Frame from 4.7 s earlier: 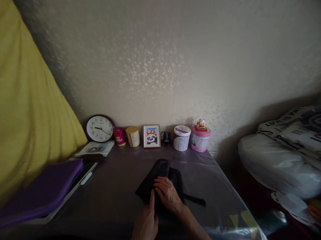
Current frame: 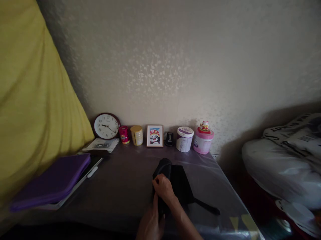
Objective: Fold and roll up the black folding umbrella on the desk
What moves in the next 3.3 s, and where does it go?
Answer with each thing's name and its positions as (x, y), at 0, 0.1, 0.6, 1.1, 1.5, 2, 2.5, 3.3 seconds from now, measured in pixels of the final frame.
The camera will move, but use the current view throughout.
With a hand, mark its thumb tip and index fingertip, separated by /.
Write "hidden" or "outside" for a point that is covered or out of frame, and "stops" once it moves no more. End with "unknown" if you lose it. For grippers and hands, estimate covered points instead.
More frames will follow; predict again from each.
left hand: (161, 215)/(156, 193) (160, 215)/(158, 195) (160, 214)/(160, 201) (160, 214)/(155, 190) (160, 213)/(155, 190) stops
right hand: (156, 180)/(154, 183) (154, 181)/(152, 184) (155, 192)/(151, 194) (160, 167)/(157, 168) (170, 160)/(169, 157) (185, 183)/(185, 180) (176, 195)/(178, 191) (162, 190)/(159, 183)

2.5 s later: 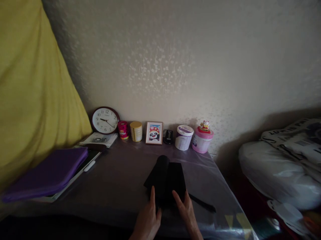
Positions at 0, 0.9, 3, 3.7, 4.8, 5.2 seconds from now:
left hand: (158, 208)/(152, 187) (158, 206)/(152, 188) (152, 184)/(158, 175) (158, 202)/(160, 185) (158, 201)/(156, 187) (156, 201)/(155, 188)
right hand: (175, 193)/(176, 189) (161, 187)/(157, 180) (156, 190)/(154, 192) (183, 185)/(183, 180) (171, 183)/(175, 174) (158, 182)/(156, 176)

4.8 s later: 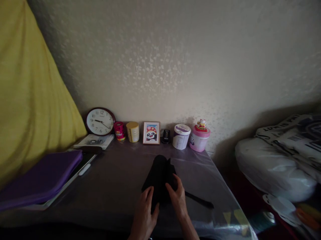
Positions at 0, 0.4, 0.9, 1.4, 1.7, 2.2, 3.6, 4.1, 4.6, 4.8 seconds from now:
left hand: (156, 202)/(154, 187) (154, 202)/(153, 189) (152, 204)/(146, 183) (154, 202)/(150, 186) (154, 203)/(151, 188) (153, 204)/(150, 187) stops
right hand: (169, 183)/(173, 174) (156, 183)/(154, 176) (152, 185)/(148, 187) (150, 197)/(147, 201) (160, 187)/(154, 181) (155, 163)/(152, 163) (155, 180)/(155, 172) (151, 186)/(147, 185) (150, 195)/(146, 197) (156, 187)/(151, 184)

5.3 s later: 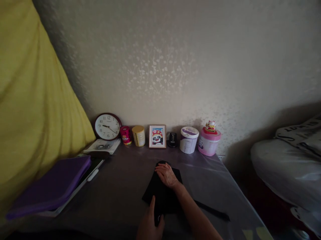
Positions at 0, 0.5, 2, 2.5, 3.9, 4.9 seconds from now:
black folding umbrella: (162, 189) (163, 188) (160, 186) (160, 185) (159, 187) (157, 184)
left hand: (160, 215)/(153, 196) (160, 214)/(154, 197) (158, 212)/(151, 197) (158, 217)/(148, 192) (156, 209)/(150, 194) (156, 210)/(150, 195)
right hand: (158, 172)/(154, 172) (183, 173)/(182, 169) (157, 192)/(154, 186) (154, 198)/(151, 200) (179, 174)/(177, 172) (157, 190)/(154, 184)

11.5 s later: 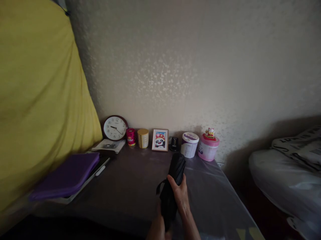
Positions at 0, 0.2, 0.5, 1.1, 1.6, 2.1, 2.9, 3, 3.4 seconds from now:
right hand: (171, 175)/(177, 171) (172, 175)/(177, 171) (172, 176)/(174, 173) (174, 176)/(174, 172) (175, 176)/(170, 176) (169, 178)/(179, 169) (174, 183)/(172, 184) (176, 186)/(174, 187) (174, 190)/(172, 193)

